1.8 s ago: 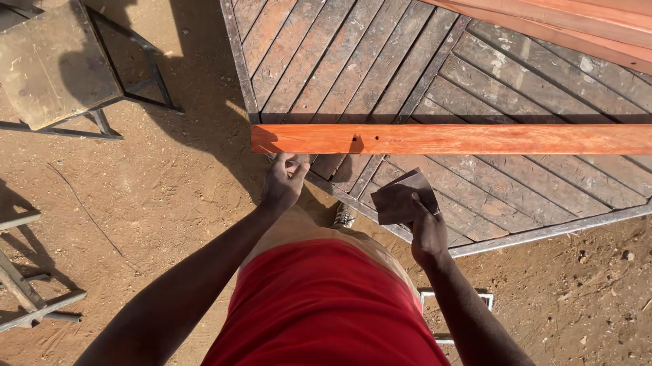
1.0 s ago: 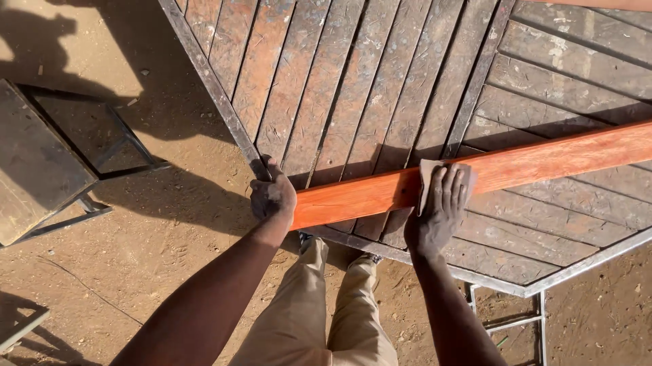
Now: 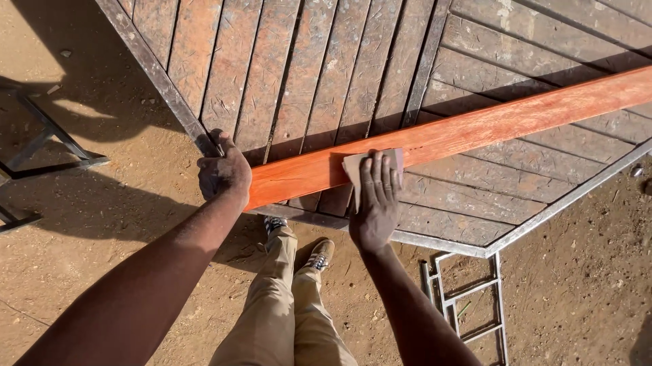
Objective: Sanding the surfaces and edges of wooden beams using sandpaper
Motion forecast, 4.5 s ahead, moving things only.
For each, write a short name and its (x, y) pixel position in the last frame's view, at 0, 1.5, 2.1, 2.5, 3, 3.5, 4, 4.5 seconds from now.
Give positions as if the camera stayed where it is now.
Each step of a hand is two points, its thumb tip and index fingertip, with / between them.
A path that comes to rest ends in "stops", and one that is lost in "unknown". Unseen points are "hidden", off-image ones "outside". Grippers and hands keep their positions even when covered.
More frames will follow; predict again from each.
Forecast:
folded sandpaper sheet: (369, 171) (392, 173) (459, 163) (404, 166) (336, 193) (303, 205) (336, 187) (358, 138)
left hand: (227, 133)/(217, 164) (236, 136)/(218, 163) (235, 136)/(218, 163) (235, 138)/(218, 163) (235, 139)/(215, 164) (235, 138)/(212, 164) (235, 141)/(216, 164) (239, 130)/(197, 135)
right hand: (366, 185)/(366, 159) (382, 154)/(388, 173) (459, 138)/(455, 163) (391, 145)/(397, 166) (320, 178)/(323, 177) (290, 189)/(298, 194) (322, 159)/(320, 190) (341, 132)/(352, 130)

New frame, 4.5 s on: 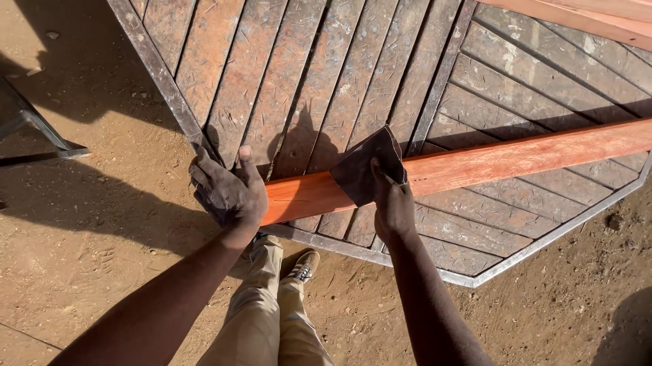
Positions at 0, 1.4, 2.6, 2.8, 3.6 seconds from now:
folded sandpaper sheet: (369, 168) (413, 177) (319, 181) (320, 180) (376, 182)
long orange wooden beam: (458, 168) (507, 186) (449, 183) (448, 182) (443, 181)
left hand: (247, 148)/(200, 148) (411, 195)/(421, 164) (308, 200)/(333, 174) (307, 191)/(331, 171) (353, 194)/(368, 174)
right hand: (354, 161)/(362, 157) (442, 139)/(449, 143) (445, 144)/(443, 147) stops

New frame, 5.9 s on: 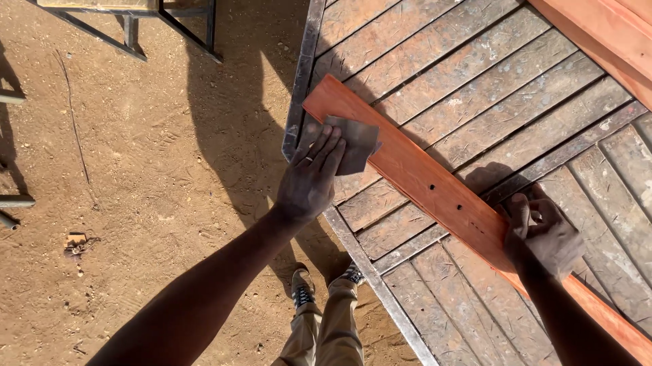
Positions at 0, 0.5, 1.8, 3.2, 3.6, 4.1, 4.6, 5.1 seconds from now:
folded sandpaper sheet: (350, 144) (355, 112) (438, 168) (419, 172) (406, 183) (417, 241) (434, 248) (448, 290)
long orange wooden beam: (489, 235) (495, 245) (505, 252) (564, 259) (546, 260) (558, 270) (591, 285) (591, 285)
left hand: (330, 160)/(342, 136) (338, 129)/(353, 112) (400, 171)/(413, 148) (391, 181)/(413, 165) (388, 196)/(404, 179) (424, 239)/(403, 255) (419, 235)/(414, 235) (446, 292)/(437, 286)
right hand: (523, 192)/(526, 199) (523, 199)/(527, 200) (527, 202)/(527, 218) (579, 203)/(554, 203) (560, 203)/(545, 206) (547, 206)/(541, 216) (519, 286)/(498, 279) (443, 307)/(412, 296)

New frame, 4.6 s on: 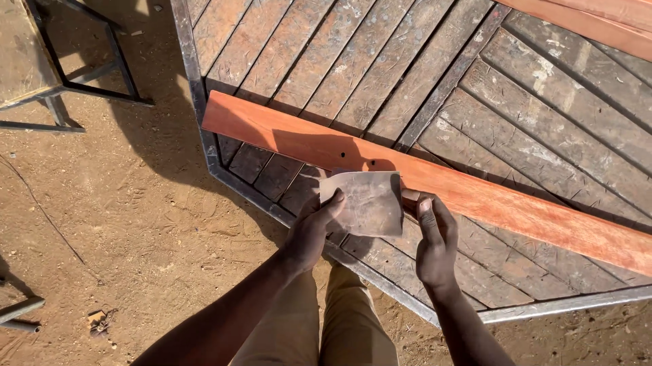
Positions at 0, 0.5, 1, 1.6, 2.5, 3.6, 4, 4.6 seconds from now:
folded sandpaper sheet: (362, 203) (375, 235) (472, 245) (520, 237) (503, 217) (523, 219) (486, 195) (592, 259)
long orange wooden beam: (438, 187) (438, 187) (511, 207) (512, 203) (519, 198) (491, 200) (496, 206) (496, 209)
left hand: (341, 198)/(345, 198) (361, 238)/(361, 235) (396, 161)/(393, 150) (387, 132)/(366, 125) (388, 125)/(366, 124) (391, 123)/(373, 121) (390, 120)/(372, 120) (386, 117)/(373, 117)
right hand: (432, 208)/(418, 208) (383, 249)/(355, 251) (482, 229)/(468, 240) (532, 221)/(514, 233) (512, 213)/(500, 225) (517, 243)/(523, 212) (476, 213)/(482, 190) (560, 269)/(594, 254)

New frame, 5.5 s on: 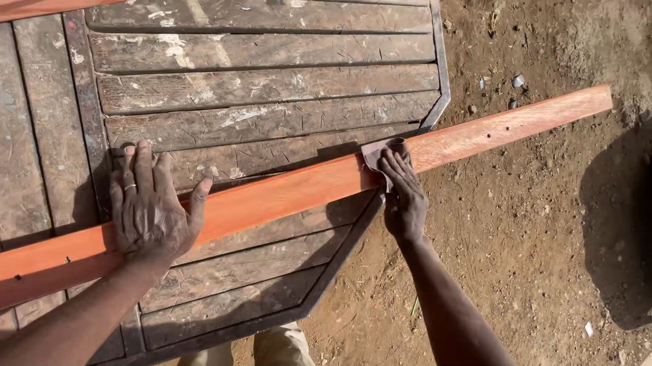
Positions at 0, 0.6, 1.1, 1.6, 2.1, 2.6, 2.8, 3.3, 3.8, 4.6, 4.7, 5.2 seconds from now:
folded sandpaper sheet: (383, 158) (438, 131) (386, 151) (279, 195) (244, 203) (208, 223) (354, 165) (119, 234) (157, 243) outside outside (189, 322)
long orange wooden beam: (326, 181) (359, 167) (359, 170) (356, 169) (353, 173) (334, 177) (294, 190) (225, 207) (230, 209) (224, 209) (223, 211) (214, 220)
left hand: (207, 181)/(164, 156) (199, 178)/(173, 159) (197, 178)/(172, 161) (192, 179)/(173, 161) (180, 182)/(177, 164) (171, 178)/(166, 170) (147, 175)/(156, 167) outside/(37, 116) outside outside outside outside
right hand: (383, 177)/(373, 162) (448, 147)/(437, 129) (396, 176)/(382, 153) (299, 220)/(279, 200) (254, 226)/(239, 209) (200, 263)/(182, 238) (355, 190)/(346, 166) (135, 259)/(108, 243) (167, 270)/(145, 253) outside outside (180, 321)/(200, 295)

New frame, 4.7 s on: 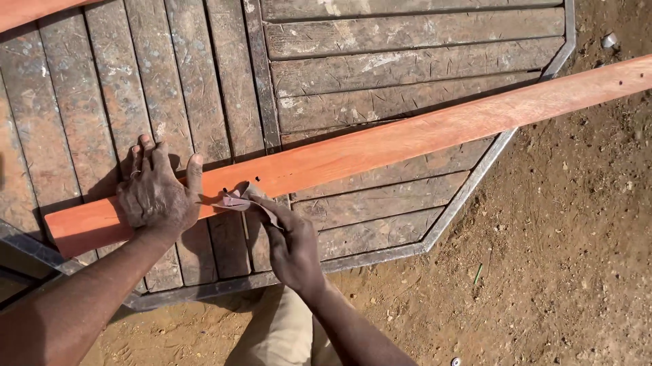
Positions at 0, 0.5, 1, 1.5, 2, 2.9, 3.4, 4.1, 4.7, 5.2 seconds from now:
folded sandpaper sheet: (244, 201) (376, 228) (390, 191) (384, 173) (325, 186) (426, 142) (422, 132) (424, 111) (411, 121) (398, 135)
long orange wooden beam: (372, 147) (364, 156) (369, 160) (360, 163) (364, 164) (367, 161) (367, 157) (388, 156) (382, 161) (381, 162)
left hand: (197, 162)/(164, 151) (206, 151)/(179, 153) (210, 149)/(173, 134) (206, 147)/(173, 130) (204, 148)/(170, 130) (204, 146)/(169, 131) (202, 145)/(168, 129) (206, 149)/(187, 145) (209, 148)/(195, 152) (207, 150)/(199, 150)
right hand: (264, 219)/(249, 199) (377, 224)/(379, 209) (380, 170)/(390, 169) (375, 163)/(381, 181) (357, 173)/(354, 194) (410, 142)/(422, 134) (413, 145)/(426, 132) (413, 122)/(408, 107) (416, 116)/(402, 116) (394, 147)/(394, 138)

